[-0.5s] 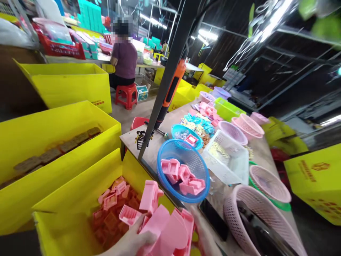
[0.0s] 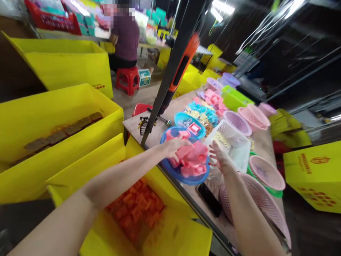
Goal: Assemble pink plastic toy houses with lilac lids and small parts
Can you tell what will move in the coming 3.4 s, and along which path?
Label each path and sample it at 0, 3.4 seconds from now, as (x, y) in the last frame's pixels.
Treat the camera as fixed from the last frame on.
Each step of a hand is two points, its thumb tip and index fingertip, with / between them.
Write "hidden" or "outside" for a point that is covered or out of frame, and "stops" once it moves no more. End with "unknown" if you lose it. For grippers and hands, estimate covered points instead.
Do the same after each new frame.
right hand: (216, 138)/(205, 144) outside

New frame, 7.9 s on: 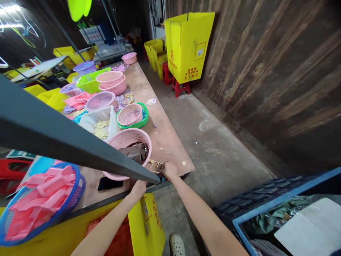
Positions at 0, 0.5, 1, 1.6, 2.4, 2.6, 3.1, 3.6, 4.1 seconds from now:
cream plastic frame piece: (155, 166) (155, 171) (149, 176) hidden hidden hidden hidden hidden hidden
handful of small toy parts: hidden (135, 202) outside hidden hidden hidden hidden hidden outside
left hand: (147, 178)/(152, 177) (132, 205)/(128, 195) outside unknown

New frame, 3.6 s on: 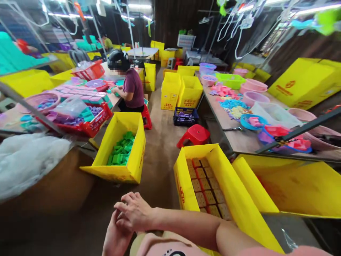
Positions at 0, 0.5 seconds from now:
handful of small toy parts: (161, 201) (159, 139)
left hand: (122, 207)/(123, 201) (159, 133)/(162, 135)
right hand: (114, 226)/(114, 206) (152, 142)/(155, 138)

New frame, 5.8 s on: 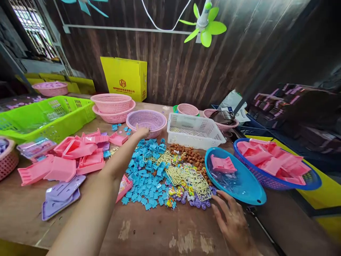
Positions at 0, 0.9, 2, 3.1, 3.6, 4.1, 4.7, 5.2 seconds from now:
lilac round mesh basket: (147, 121) (147, 118) (143, 109) (148, 123) stops
pink toy house half, ribbed panel: (60, 169) (60, 169) (60, 169) (60, 169) (60, 167) (161, 209) (170, 194) (177, 208)
pink toy house half, side wall: (223, 164) (223, 164) (223, 164) (223, 164) (223, 164) (223, 164) (223, 164) (231, 161)
left hand: (151, 133)/(149, 130) (148, 120)/(150, 121) (142, 123)/(145, 125) (115, 172)/(115, 160) (64, 168)/(54, 168) unknown
right hand: (214, 208)/(211, 197) (193, 160)/(189, 154) (152, 123)/(151, 120) (158, 151)/(156, 147) (188, 178)/(183, 172) (183, 235)/(177, 197) (203, 174)/(201, 168) (232, 164)/(229, 165)

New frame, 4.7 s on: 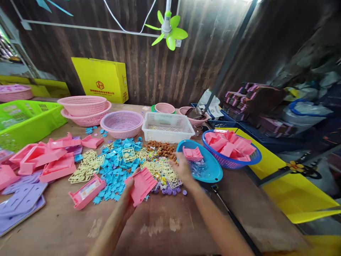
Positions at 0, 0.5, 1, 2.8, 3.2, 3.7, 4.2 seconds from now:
pink toy house half, ribbed panel: (141, 185) (148, 197) (149, 217) (154, 195) (155, 196) (158, 196) (165, 196)
pink toy house half, side wall: (192, 153) (195, 148) (169, 187) (169, 195) (168, 196) (171, 195) (175, 195)
left hand: (135, 177)/(138, 168) (131, 185)/(149, 180) (132, 210)/(148, 190) (157, 201)/(150, 168) (156, 197)/(152, 168) (161, 191)/(153, 168) (167, 186)/(162, 173)
right hand: (170, 162)/(169, 158) (194, 151)/(193, 152) (178, 187)/(172, 181) (164, 211)/(169, 170) (164, 209)/(166, 174) (166, 204)/(162, 178) (169, 199)/(163, 179)

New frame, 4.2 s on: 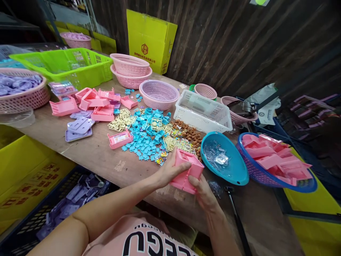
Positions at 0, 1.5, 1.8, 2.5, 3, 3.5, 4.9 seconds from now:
pink toy house half, ribbed panel: (182, 171) (172, 161) (173, 179) (142, 173) (143, 175) (142, 176) (129, 176)
pink toy house half, side wall: (193, 174) (183, 160) (184, 182) (148, 179) (147, 181) (146, 181) (132, 180)
black-handled ratchet wrench: (237, 219) (237, 219) (237, 219) (239, 209) (174, 186) (164, 191) (148, 183)
left hand: (191, 163)/(186, 151) (179, 179)/(170, 150) (172, 199)/(172, 164) (150, 164)/(140, 169) (148, 168)/(140, 166) (147, 168)/(139, 166) (123, 185)/(133, 160)
right hand: (188, 174)/(185, 157) (183, 178)/(198, 154) (191, 187)/(188, 160) (237, 215)/(234, 215) (175, 197)/(171, 179) (169, 204)/(163, 185) (155, 194)/(148, 177)

